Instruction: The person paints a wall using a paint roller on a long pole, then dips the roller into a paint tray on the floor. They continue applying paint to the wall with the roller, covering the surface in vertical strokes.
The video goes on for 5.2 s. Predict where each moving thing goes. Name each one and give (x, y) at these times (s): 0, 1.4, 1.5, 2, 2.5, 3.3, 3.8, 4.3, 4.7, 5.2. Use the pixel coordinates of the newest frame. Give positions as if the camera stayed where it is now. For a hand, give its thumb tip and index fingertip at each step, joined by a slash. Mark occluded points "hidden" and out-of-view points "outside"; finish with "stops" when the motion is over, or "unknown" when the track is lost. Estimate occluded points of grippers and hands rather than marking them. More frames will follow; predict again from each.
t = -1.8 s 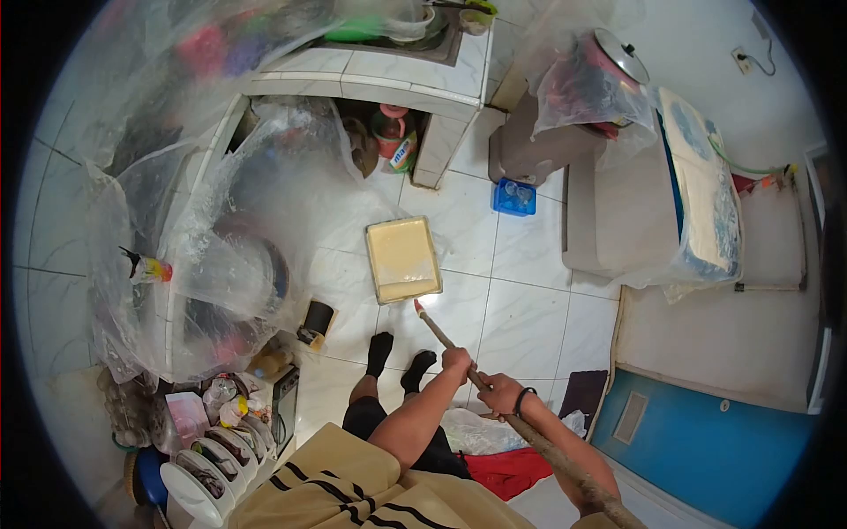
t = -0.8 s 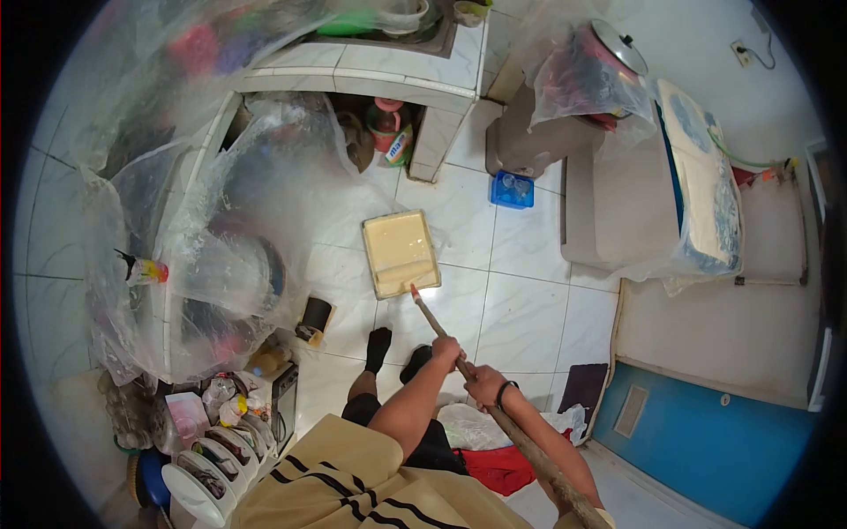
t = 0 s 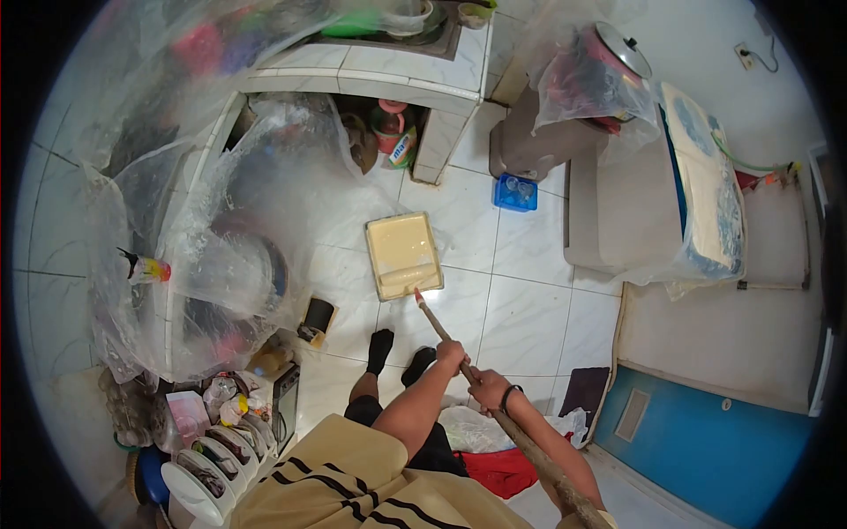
left hand: (459, 346)/(464, 349) (465, 350)/(471, 354) (461, 352)/(467, 356) (461, 342)/(466, 345) (458, 340)/(462, 342) (459, 342)/(463, 345) (466, 347)/(467, 351) (455, 332)/(459, 336) (462, 350)/(467, 354) (460, 328)/(465, 333)
right hand: (471, 389)/(465, 376) (484, 399)/(477, 386) (478, 396)/(471, 385) (478, 390)/(473, 379) (470, 381)/(465, 368) (470, 384)/(465, 371) (485, 399)/(477, 386) (473, 380)/(469, 363) (482, 397)/(475, 378) (481, 375)/(475, 370)

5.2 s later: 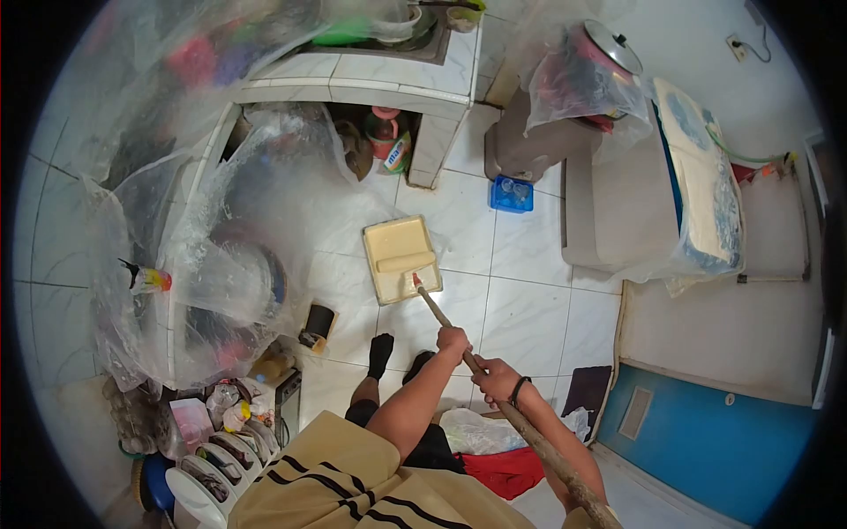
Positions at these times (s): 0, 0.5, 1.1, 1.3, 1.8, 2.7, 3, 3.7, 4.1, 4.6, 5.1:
paint roller on a long wooden pole: (468, 358) (470, 372) (480, 376) (471, 376) (476, 375) (479, 379) (466, 382) (459, 381) (464, 384) (474, 379) (475, 363)
left hand: (457, 331)/(462, 335) (461, 349)/(466, 352) (467, 348)/(473, 355) (460, 354)/(466, 358) (463, 349)/(468, 354) (467, 345)/(470, 348) (456, 352)/(459, 353) (451, 347)/(453, 351) (458, 355)/(460, 361) (465, 352)/(467, 358) (463, 335)/(464, 338)
right hand: (476, 377)/(470, 372) (475, 390)/(470, 377) (489, 399)/(482, 384) (474, 395)/(469, 380) (485, 400)/(478, 386) (489, 406)/(485, 379) (473, 407)/(468, 380) (462, 406)/(458, 385) (470, 410)/(466, 393) (481, 400)/(477, 390) (484, 382)/(481, 366)

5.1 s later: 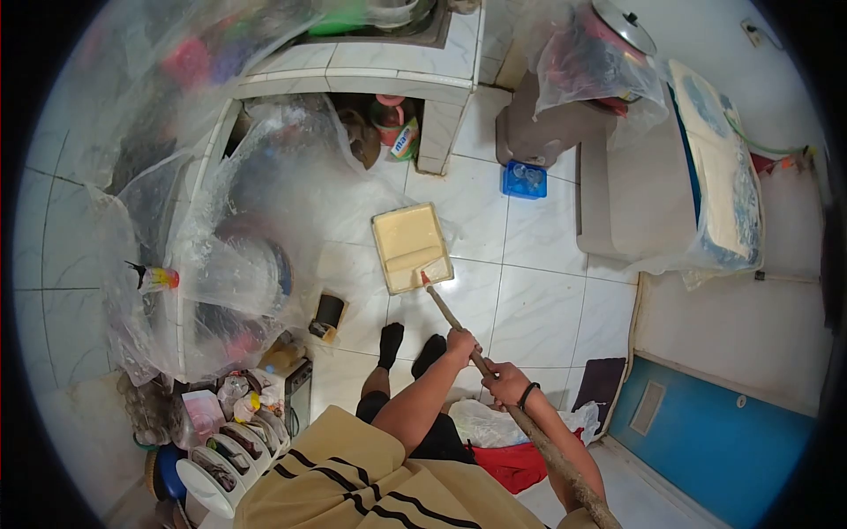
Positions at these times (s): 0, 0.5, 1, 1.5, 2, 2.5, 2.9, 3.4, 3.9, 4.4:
paint roller on a long wooden pole: (478, 360) (488, 366) (496, 376) (364, 392) (174, 332) (61, 395) hidden hidden hidden hidden
left hand: (468, 329)/(468, 333) (475, 331)/(480, 339) (491, 332)/(498, 344) (393, 363)/(377, 363) (127, 314)/(130, 312) (44, 332)/(47, 329) unknown
right hand: (483, 382)/(482, 364) (503, 401)/(498, 378) (555, 462)/(544, 426) (545, 475)/(506, 437) (396, 461)/(375, 442) (249, 499)/(207, 488) (104, 459)/(109, 439) unknown

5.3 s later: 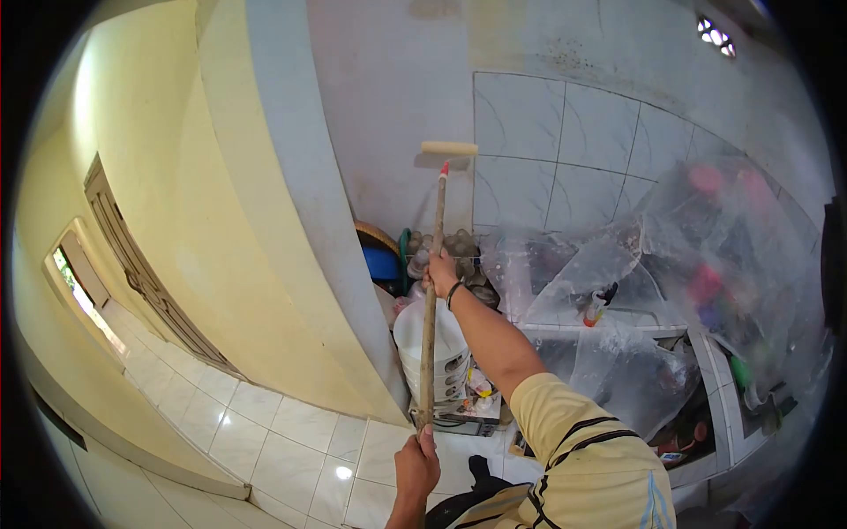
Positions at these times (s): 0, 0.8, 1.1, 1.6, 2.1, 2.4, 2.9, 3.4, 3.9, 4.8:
paint roller on a long wooden pole: (433, 284) (432, 276) (435, 275) (442, 272) (443, 253) (447, 258) (436, 281) (421, 261) (410, 218) (417, 249)
left hand: (427, 430)/(430, 450) (428, 404)/(430, 424) (434, 397)/(437, 415) (448, 399)/(451, 414) (452, 388)/(454, 402) (456, 392)/(459, 408) (430, 404)/(434, 420) (406, 392)/(408, 409) (396, 362)/(398, 374) (404, 387)/(399, 394)
right hand: (431, 251)/(430, 253) (430, 264)/(430, 264) (433, 262)/(434, 264) (439, 258)/(440, 259) (439, 233)/(439, 234) (443, 243)/(443, 241) (434, 267)/(438, 264) (422, 248)/(424, 248) (414, 199)/(415, 199) (418, 238)/(421, 237)

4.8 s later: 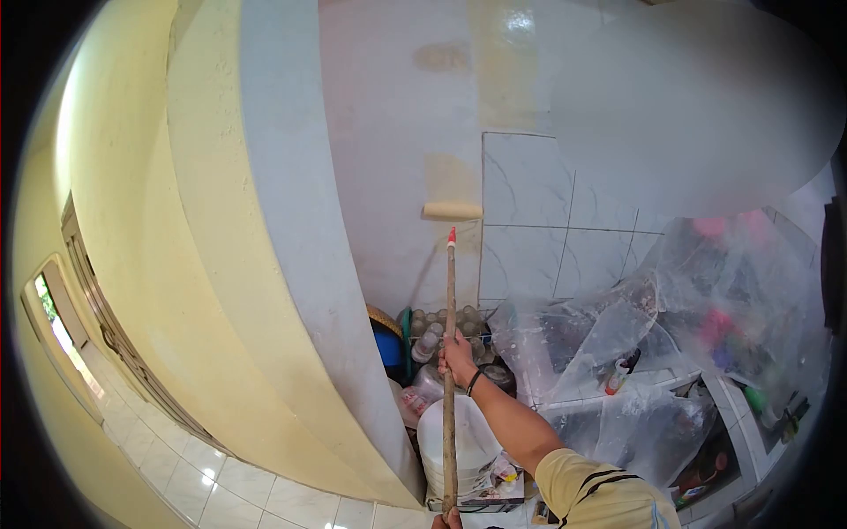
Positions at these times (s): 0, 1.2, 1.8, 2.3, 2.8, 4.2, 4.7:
paint roller on a long wooden pole: (450, 354) (457, 322) (450, 346) (444, 366) (473, 357) (473, 287) (479, 232)
left hand: (457, 515)/(446, 516) (471, 490)/(465, 497) unknown
right hand: (444, 335)/(446, 333) (449, 303)/(453, 293) unknown

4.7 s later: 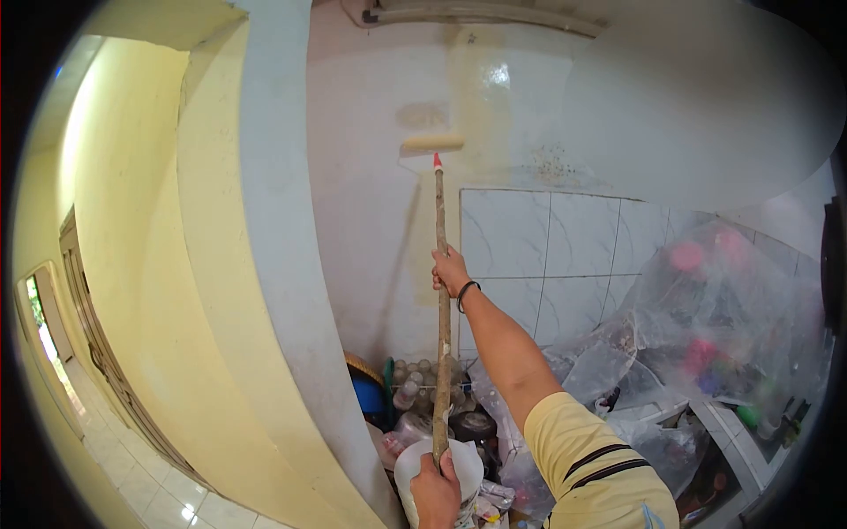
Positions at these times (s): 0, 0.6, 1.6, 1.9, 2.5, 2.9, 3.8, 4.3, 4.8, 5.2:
paint roller on a long wooden pole: (443, 284) (436, 295) (428, 230) (429, 246) (432, 338) (429, 267) (425, 142) (425, 224) (427, 337) (432, 287)
left hand: (445, 459)/(438, 462) (432, 455)/(425, 455) (426, 355)/(413, 361) (428, 380)/(412, 381) (423, 471)/(408, 460) (424, 399)/(408, 399) (422, 238)/(409, 246) (419, 344)/(407, 347) (419, 470)/(407, 464) (428, 425)/(414, 415)
right hand: (433, 252)/(435, 250) (426, 273)/(444, 255) (426, 205)/(435, 183) (426, 229)/(437, 206) (425, 333)/(440, 308) (425, 251)/(437, 226) (424, 129)/(433, 107) (421, 209)/(434, 188) (420, 327)/(436, 304) (426, 273)/(440, 250)

